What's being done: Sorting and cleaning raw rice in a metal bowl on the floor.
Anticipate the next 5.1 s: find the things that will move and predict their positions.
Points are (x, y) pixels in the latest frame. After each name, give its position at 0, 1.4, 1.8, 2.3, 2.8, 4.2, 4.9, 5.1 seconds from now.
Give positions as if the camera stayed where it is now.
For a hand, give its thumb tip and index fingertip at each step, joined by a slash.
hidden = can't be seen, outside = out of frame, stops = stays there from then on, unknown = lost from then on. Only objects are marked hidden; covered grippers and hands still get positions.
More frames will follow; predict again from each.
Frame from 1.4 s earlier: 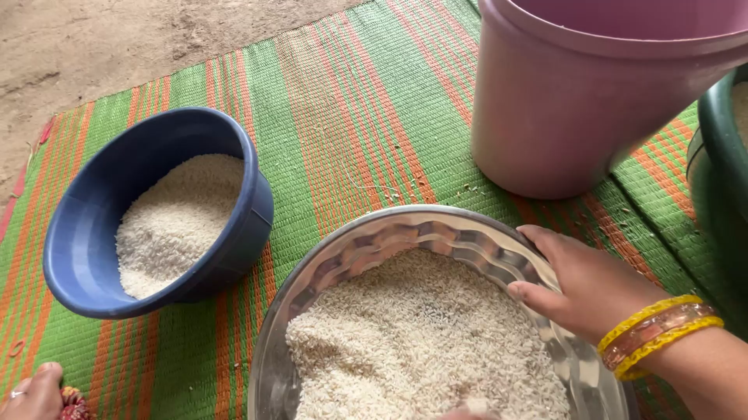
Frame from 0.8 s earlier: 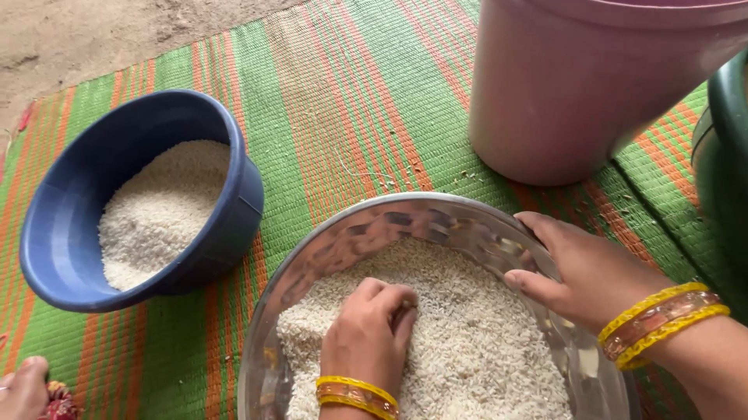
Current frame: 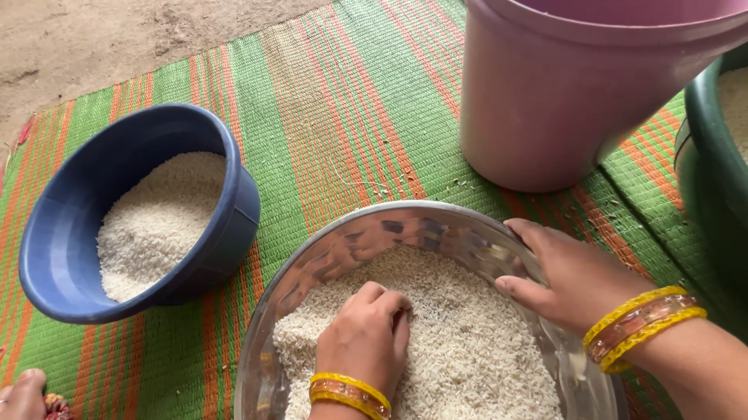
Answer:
steel bowl of rice: (425, 341) (435, 384) (435, 384) (435, 384) (435, 384) (447, 365) (454, 361) (455, 364)
right hand: (497, 283)/(510, 221) (424, 381)/(411, 363) outside outside/(398, 410) (547, 262)/(557, 248) (508, 281)/(515, 209) stops

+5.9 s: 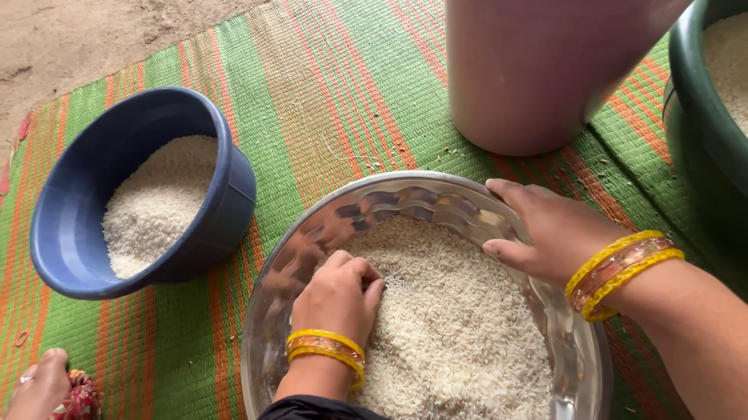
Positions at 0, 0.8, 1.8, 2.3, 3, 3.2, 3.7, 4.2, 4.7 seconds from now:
steel bowl of rice: (423, 317) (426, 321) (420, 320) (398, 288) stops
left hand: (380, 282)/(374, 280) (417, 316)/(409, 279) (303, 345)/(300, 338) (358, 334)/(369, 334) (411, 343)/(404, 342) (394, 324)/(389, 304) (465, 256)/(455, 240) (416, 262)/(424, 263) (404, 266)/(423, 267)
right hand: (483, 249)/(489, 177) (492, 250)/(498, 189) (483, 253)/(488, 187) (419, 273)/(408, 254) (484, 236)/(496, 225) (522, 201)/(519, 181) (494, 208)/(491, 197) (450, 257)/(440, 247) (424, 272)/(422, 259)

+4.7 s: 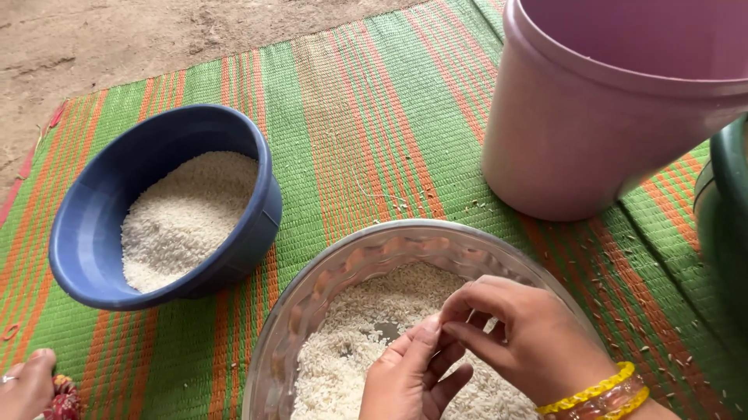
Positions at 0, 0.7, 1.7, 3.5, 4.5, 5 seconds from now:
steel bowl of rice: (427, 348) (427, 348) (427, 348) (435, 334) (439, 334) (446, 337)
left hand: (427, 319)/(444, 321) (393, 316)/(434, 316) (423, 340)/(414, 296) (83, 325)/(88, 331) (97, 346)/(92, 331) unknown
right hand: (452, 333)/(451, 319) (462, 312)/(461, 305) (453, 333)/(458, 322) (524, 274)/(527, 245) (519, 273)/(526, 226) (520, 271)/(531, 227)

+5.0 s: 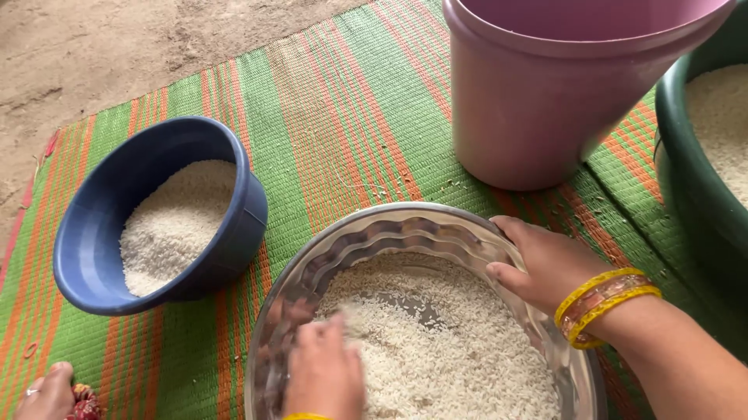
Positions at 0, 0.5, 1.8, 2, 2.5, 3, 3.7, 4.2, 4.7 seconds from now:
steel bowl of rice: (421, 341) (421, 339) (425, 342) (421, 346) (404, 357) (411, 386) (410, 398) (409, 399) (396, 392)
right hand: (486, 268)/(496, 222) (484, 266)/(494, 219) (334, 402)/(334, 388) (343, 391)/(347, 378) (420, 403)/(423, 382) (471, 401)/(482, 383) (435, 380)/(428, 379) (437, 393)/(426, 389) (468, 356)/(457, 335)

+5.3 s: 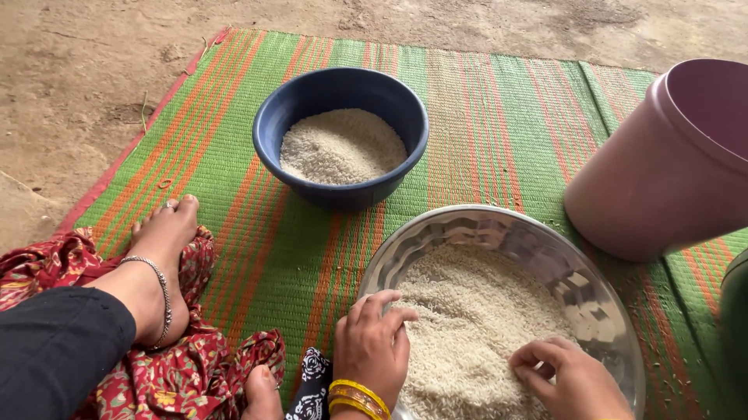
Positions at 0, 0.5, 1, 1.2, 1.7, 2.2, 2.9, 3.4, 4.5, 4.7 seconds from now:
steel bowl of rice: (500, 324) (502, 322) (499, 308) (500, 311) (499, 303) (509, 310) (507, 307) (509, 313) (502, 315) (502, 315)
left hand: (402, 329)/(411, 316) (401, 329)/(412, 316) (398, 333)/(409, 317) (397, 335)/(410, 320) (400, 333)/(412, 320) (400, 327)/(408, 296) (401, 322)/(414, 305) (404, 323)/(417, 308) (454, 304)/(466, 294) (437, 308)/(467, 304)
right hand: (516, 373)/(515, 367) (517, 367)/(523, 364) (519, 362)/(518, 355) (517, 366)/(520, 361) (588, 339)/(598, 340) (517, 388)/(503, 358) (519, 385)/(522, 379) (533, 356)/(527, 348) (498, 372)/(498, 356) (517, 349)/(514, 337)

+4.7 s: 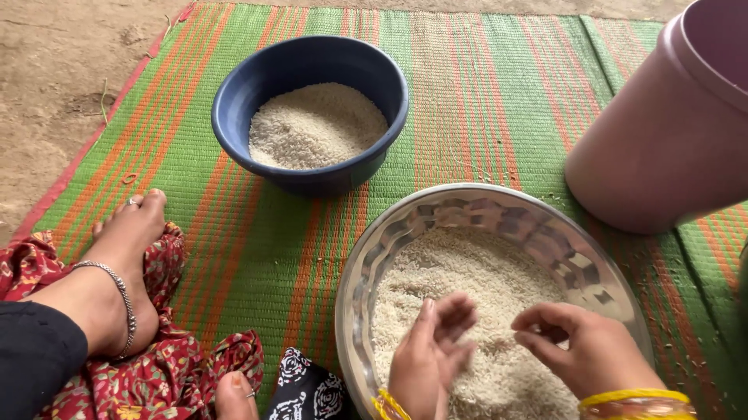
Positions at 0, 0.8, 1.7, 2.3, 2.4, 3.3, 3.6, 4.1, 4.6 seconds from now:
steel bowl of rice: (493, 313) (493, 313) (493, 313) (501, 276) (501, 274) (487, 265) stops
left hand: (427, 303)/(461, 296) (446, 323)/(474, 307) (423, 295)/(432, 278) (411, 287)/(399, 248) (407, 292)/(395, 247) (395, 302)/(396, 251) stops
right hand: (517, 342)/(514, 328) (511, 332)/(511, 324) (582, 320)/(574, 309) (524, 333)/(504, 299) (524, 313)/(507, 281) (440, 299)/(440, 292) (460, 250)/(462, 241) (462, 280)/(456, 266) (465, 267)/(467, 259)

